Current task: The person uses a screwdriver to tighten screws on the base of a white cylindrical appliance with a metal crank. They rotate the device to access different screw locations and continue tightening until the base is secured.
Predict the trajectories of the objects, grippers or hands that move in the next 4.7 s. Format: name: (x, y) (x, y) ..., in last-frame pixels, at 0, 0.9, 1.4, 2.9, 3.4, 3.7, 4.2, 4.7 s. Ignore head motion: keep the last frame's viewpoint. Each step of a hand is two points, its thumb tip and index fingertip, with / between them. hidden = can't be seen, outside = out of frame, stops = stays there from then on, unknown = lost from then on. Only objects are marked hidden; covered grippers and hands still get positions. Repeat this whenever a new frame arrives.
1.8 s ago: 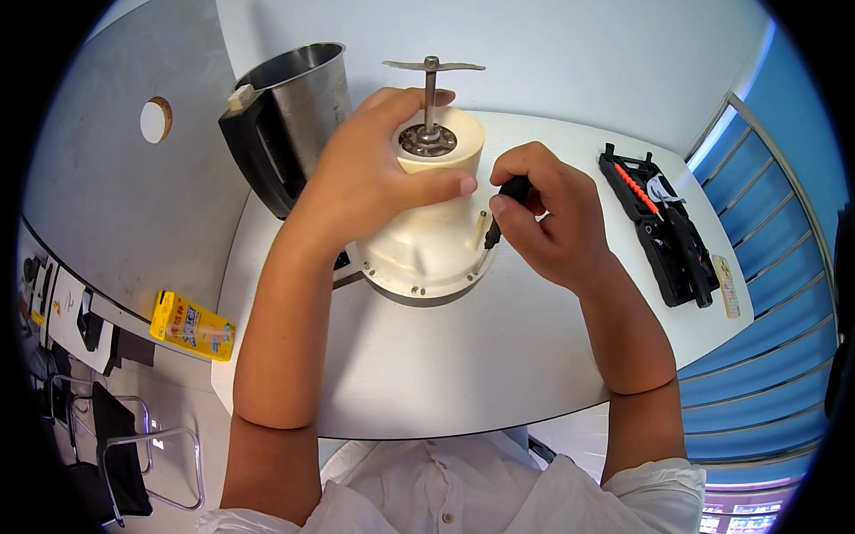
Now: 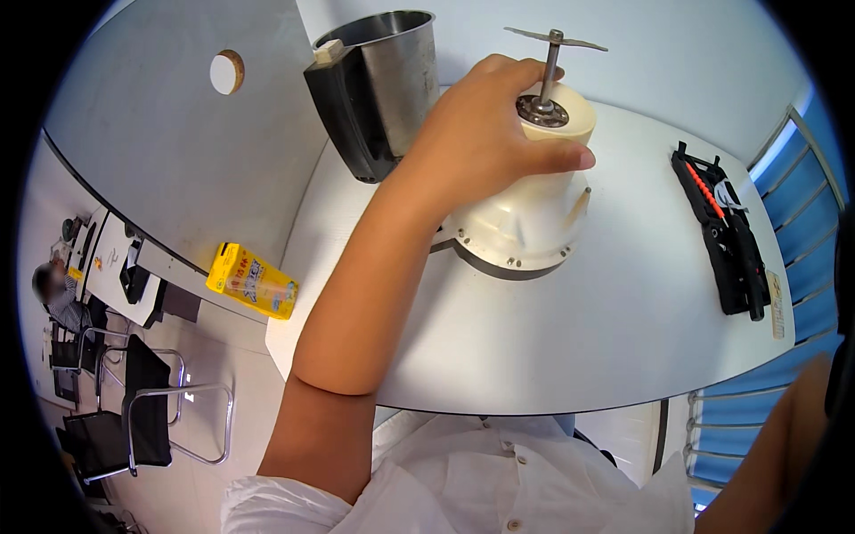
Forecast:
left hand: (582, 162)/(546, 81) (592, 184)/(564, 99) (587, 186)/(557, 101) (566, 177)/(545, 96) (557, 175)/(542, 88) (558, 174)/(539, 86) (558, 161)/(529, 79) (558, 158)/(527, 79)

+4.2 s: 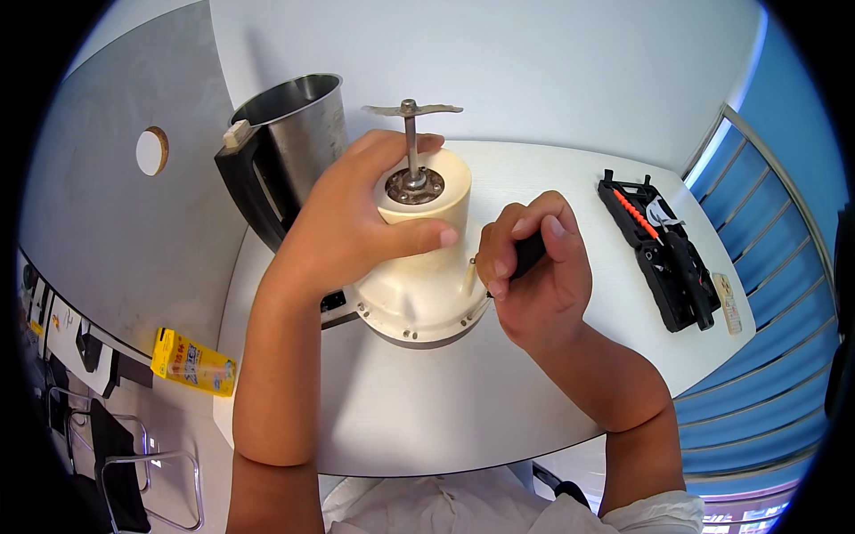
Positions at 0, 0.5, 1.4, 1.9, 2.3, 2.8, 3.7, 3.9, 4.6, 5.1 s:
black-handled screwdriver: (520, 260) (519, 256) (492, 273) (490, 279) (496, 279) (490, 265) (492, 275) (500, 272) (490, 270) (488, 273)
left hand: (452, 238)/(426, 148) (451, 235)/(423, 147) (460, 237)/(429, 149) (463, 257)/(447, 153) (455, 238)/(432, 144) (450, 236)/(433, 142) (450, 239)/(432, 145) (454, 237)/(438, 148) (456, 238)/(437, 149) (463, 245)/(441, 150)
right hand: (552, 215)/(527, 233) (548, 211)/(520, 230) (474, 264)/(485, 245) (477, 274)/(486, 251) (472, 272)/(491, 249) (481, 259)/(497, 232) (479, 267)/(493, 244) (479, 265)/(492, 232) (486, 266)/(493, 239) (487, 268)/(478, 242)

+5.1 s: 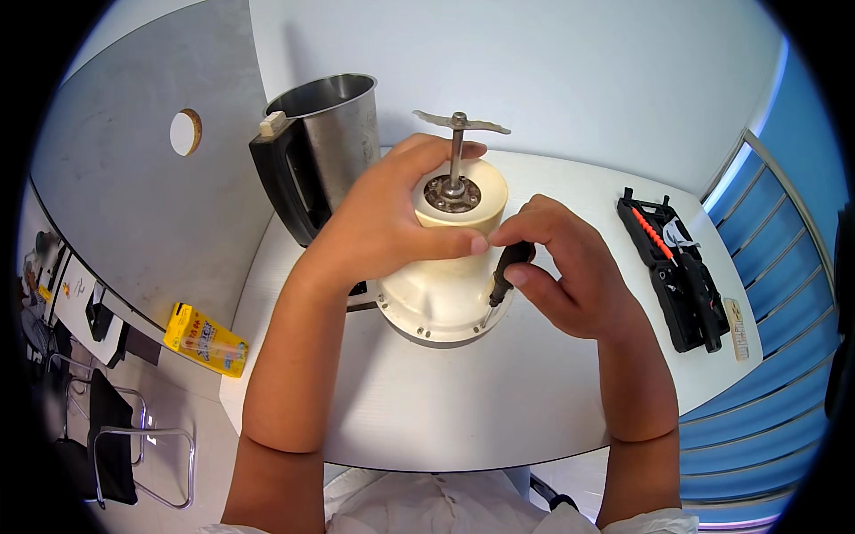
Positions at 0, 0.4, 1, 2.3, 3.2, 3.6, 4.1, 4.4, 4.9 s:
right hand: (506, 270)/(499, 244) (496, 277)/(511, 250) (502, 271)/(506, 252) (523, 258)/(519, 237) (521, 243)/(510, 208) (539, 253)/(549, 213) (529, 241)/(522, 217) (547, 235)/(524, 217) (526, 241)/(511, 215)

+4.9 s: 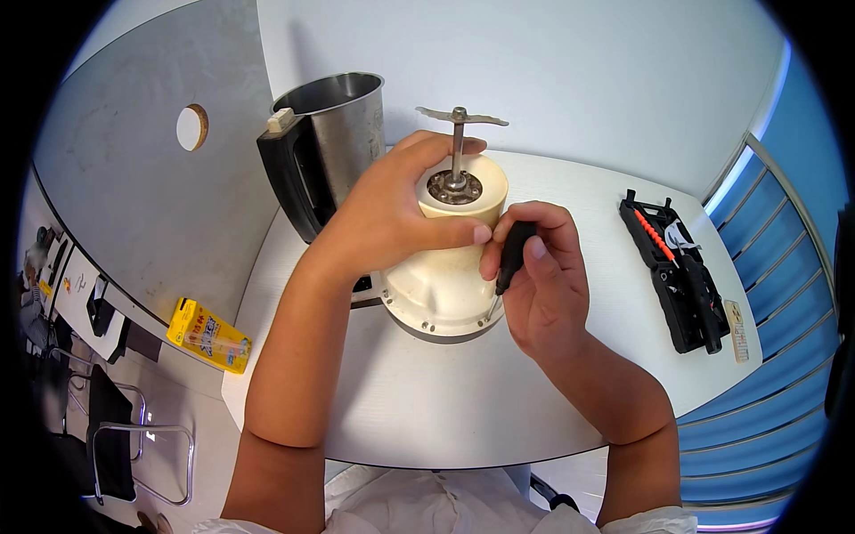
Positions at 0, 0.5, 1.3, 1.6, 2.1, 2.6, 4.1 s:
black-handled screwdriver: (510, 262) (519, 260) (500, 259) (510, 262) (516, 269) (588, 252) (533, 267)
left hand: (484, 234)/(472, 154) (495, 241)/(481, 148) (482, 226)/(446, 140) (482, 227)/(453, 147) (485, 234)/(464, 147) (483, 220)/(464, 147) (475, 226)/(471, 151)
right hand: (532, 239)/(517, 214) (539, 245)/(534, 215) (516, 244)/(506, 206) (542, 245)/(526, 212) (556, 254)/(535, 220) (626, 224)/(617, 202) (559, 254)/(547, 214)

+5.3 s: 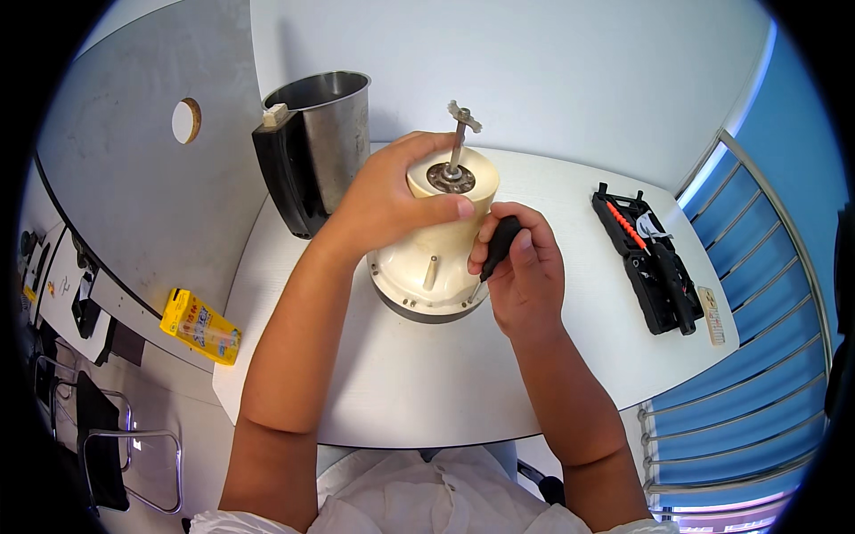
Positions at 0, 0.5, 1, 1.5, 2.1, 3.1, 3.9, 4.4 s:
black-handled screwdriver: (496, 250) (506, 253) (510, 257) (514, 259) (515, 255) (499, 250) stops
right hand: (525, 227)/(500, 209) (535, 235)/(519, 222) (555, 236)/(527, 226) (562, 235)/(523, 230) (560, 233)/(519, 231) (527, 238)/(501, 227) (536, 238)/(512, 208) (527, 245)/(519, 210)

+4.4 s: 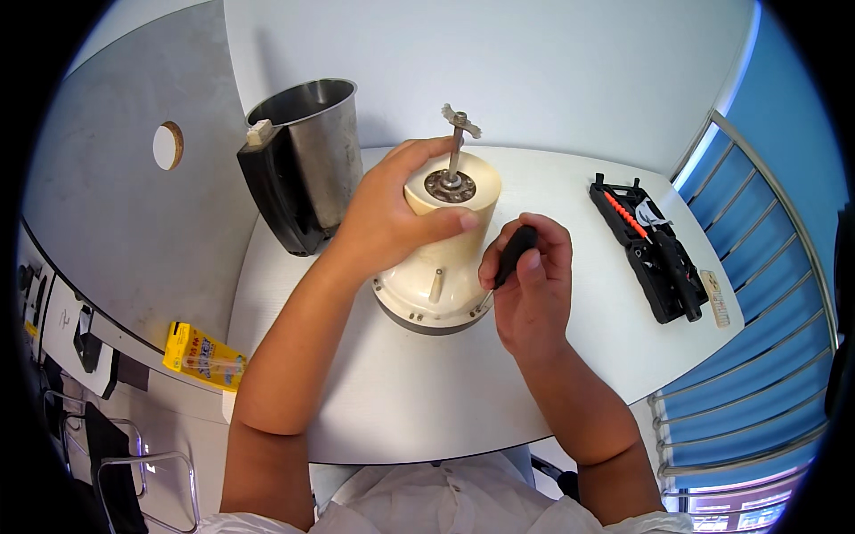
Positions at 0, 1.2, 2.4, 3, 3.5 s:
right hand: (535, 253)/(524, 217) (516, 254)/(515, 216) (524, 255)/(519, 208) (521, 256)/(517, 206) (513, 263)/(519, 206)

